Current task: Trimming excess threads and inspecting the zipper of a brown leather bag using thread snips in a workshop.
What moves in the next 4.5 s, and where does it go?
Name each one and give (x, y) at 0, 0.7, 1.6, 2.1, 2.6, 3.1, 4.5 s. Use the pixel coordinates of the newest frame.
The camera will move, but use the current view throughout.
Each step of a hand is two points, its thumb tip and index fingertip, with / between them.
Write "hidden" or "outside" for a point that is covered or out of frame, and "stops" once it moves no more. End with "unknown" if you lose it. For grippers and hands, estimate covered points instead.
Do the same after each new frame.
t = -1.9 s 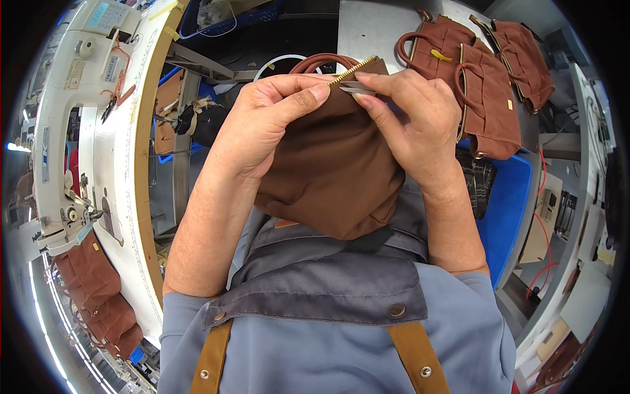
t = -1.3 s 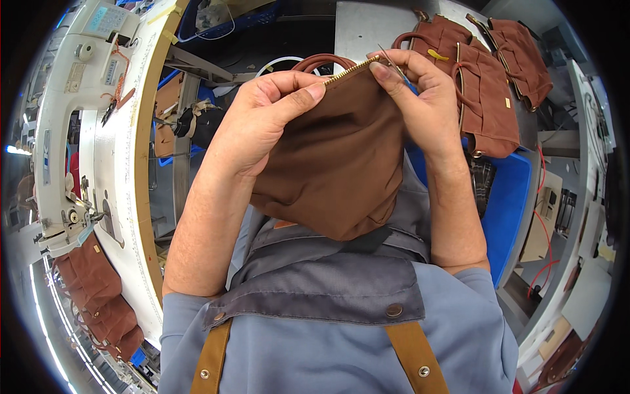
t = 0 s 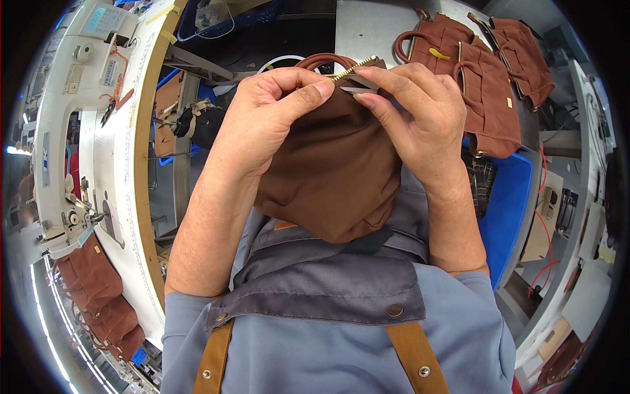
metal thread snips: (369, 90) (382, 81) (375, 86) (374, 87) (366, 88) (377, 91) (384, 90)
right hand: (359, 101)/(366, 75) (370, 87)/(377, 70) (368, 99)/(368, 73) (367, 98)/(369, 72) (364, 97)/(366, 83) (367, 103)/(373, 76) (373, 100)/(376, 74)

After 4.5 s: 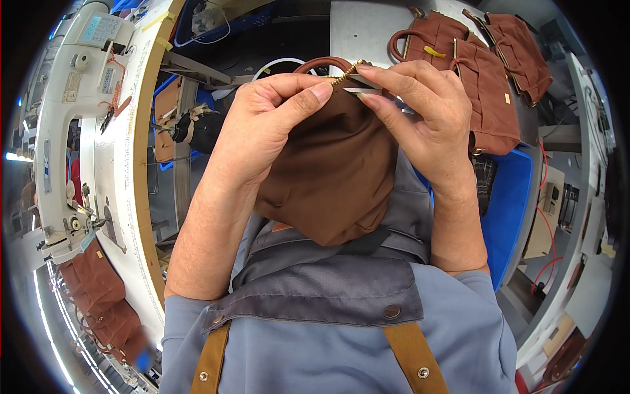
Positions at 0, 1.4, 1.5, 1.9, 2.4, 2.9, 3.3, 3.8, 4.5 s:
metal thread snips: (374, 90) (395, 77) (394, 77) (393, 77) (390, 78) (372, 88) (372, 88) (379, 88) (375, 84)
right hand: (364, 101)/(365, 74) (365, 75)/(364, 79) (362, 75)/(362, 79) (361, 77)/(358, 77) (360, 78)/(357, 79) (362, 100)/(362, 71) (363, 97)/(364, 70) stops

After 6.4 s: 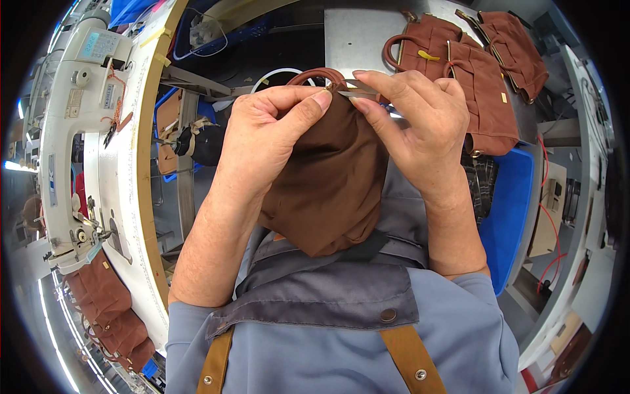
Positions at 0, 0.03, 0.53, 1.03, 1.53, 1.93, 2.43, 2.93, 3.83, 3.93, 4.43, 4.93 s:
brown zippered handbag: (325, 174) (325, 174) (323, 175) (320, 172) (306, 161) (343, 194) (314, 184) (296, 144) (301, 125) (300, 124) (297, 134) (299, 119)
metal thread snips: (367, 93) (367, 92) (374, 95) (370, 98) (391, 116) (475, 16) (379, 136) (317, 168) (301, 153) (301, 153) (317, 138) (302, 154)
left hand: (324, 101)/(329, 95) (324, 102)/(329, 95) (321, 103)/(326, 97) (327, 96)/(331, 89) (304, 74)/(307, 70) (82, 128)/(130, 87) (269, 201)/(285, 181) (262, 174)/(280, 151) (260, 163)/(284, 140) (261, 171)/(282, 146) (260, 164)/(283, 148) (257, 164)/(283, 144)
right hand: (357, 103)/(362, 79) (357, 103)/(362, 78) (355, 103)/(365, 84) (345, 114)/(361, 85) (358, 115)/(356, 87) outside/(377, 8) (364, 151)/(361, 99) (318, 182)/(300, 140) (303, 168)/(286, 128) (303, 168)/(286, 128) (311, 155)/(301, 112) (306, 167)/(284, 127)

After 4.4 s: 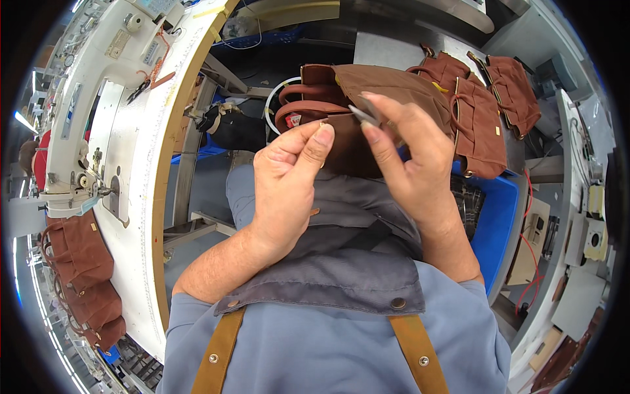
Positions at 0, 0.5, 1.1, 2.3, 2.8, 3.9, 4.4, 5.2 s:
brown zippered handbag: (359, 113) (364, 102) (356, 116) (372, 102) (372, 103) (368, 104) (359, 104) (359, 104)
metal thread snips: (375, 118) (360, 128) (380, 114) (363, 127) (349, 122) (357, 132) (366, 129) (363, 132)
left hand: (328, 127)/(342, 123) (327, 126)/(343, 120) (325, 126)/(339, 119) (327, 131)/(335, 116) (329, 148)/(333, 135) (326, 139)/(334, 123) (324, 130)/(332, 117) (328, 135)/(338, 123)
right hand: (366, 130)/(370, 97) (358, 141)/(355, 105) (371, 128)/(376, 90) (358, 141)/(359, 106) (356, 138)/(352, 111) (356, 143)/(351, 108) (363, 140)/(360, 107) (365, 146)/(359, 111)

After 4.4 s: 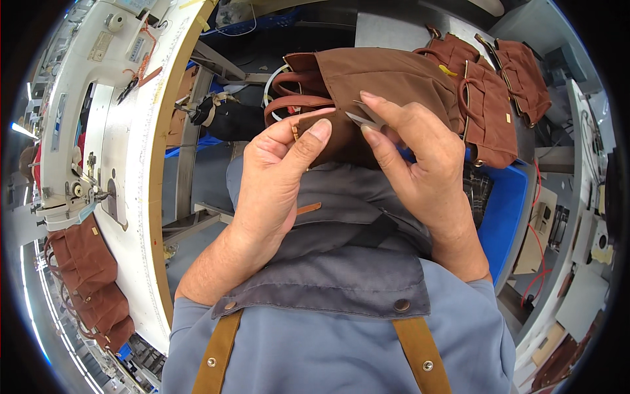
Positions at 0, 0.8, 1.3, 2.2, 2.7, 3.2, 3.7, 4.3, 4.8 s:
brown zippered handbag: (364, 92) (364, 92) (367, 94) (363, 105) (349, 128) (343, 158) (277, 184) (238, 201) (246, 201)
metal thread snips: (372, 121) (369, 125) (356, 125) (405, 114) (398, 133) (376, 159) (329, 190) (329, 196) (322, 191)
left hand: (324, 124)/(333, 107) (329, 129)/(340, 114) (332, 134)/(341, 119) (333, 134)/(344, 117) (311, 138)/(332, 144) (339, 172)/(336, 140) (262, 201)/(254, 180) (298, 210)/(278, 203) (297, 212)/(274, 209)
right hand: (369, 133)/(366, 96) (372, 140)/(365, 100) (366, 141)/(356, 109) (379, 124)/(394, 83) (372, 126)/(371, 91) (351, 167)/(361, 131) (302, 188)/(293, 144) (310, 193)/(300, 173) (305, 195)/(289, 179)

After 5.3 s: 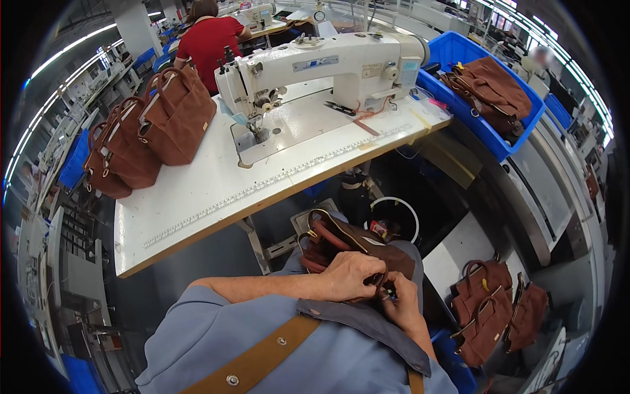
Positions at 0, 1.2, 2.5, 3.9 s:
brown zippered handbag: (359, 248) (373, 249) (379, 252) (381, 239)
left hand: (374, 286)/(374, 275) (363, 273)/(370, 262) (361, 272)/(372, 256) (371, 249)/(374, 247)
right hand: (380, 291)/(384, 280) (377, 278)/(385, 274) (391, 286)/(401, 280) (395, 266)/(396, 259)

